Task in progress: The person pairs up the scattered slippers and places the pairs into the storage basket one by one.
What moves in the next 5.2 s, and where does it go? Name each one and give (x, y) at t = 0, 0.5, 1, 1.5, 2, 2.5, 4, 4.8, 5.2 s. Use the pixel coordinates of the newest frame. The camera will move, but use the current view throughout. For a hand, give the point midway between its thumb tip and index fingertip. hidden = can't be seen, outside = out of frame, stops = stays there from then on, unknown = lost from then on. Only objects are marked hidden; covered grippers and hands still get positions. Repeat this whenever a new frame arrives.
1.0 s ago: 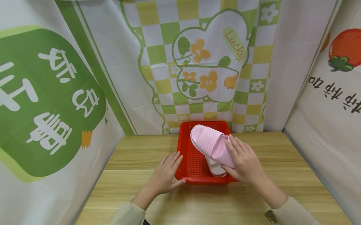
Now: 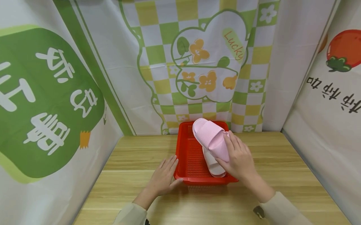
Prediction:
pair of pink slippers: (213, 139) (208, 138) (204, 139) (202, 139) (201, 140) (200, 141) (195, 150) (194, 152) (194, 153)
right hand: (214, 145) (208, 144) (204, 143) (201, 142) (199, 141) (197, 141) (191, 147) (188, 148) (187, 150)

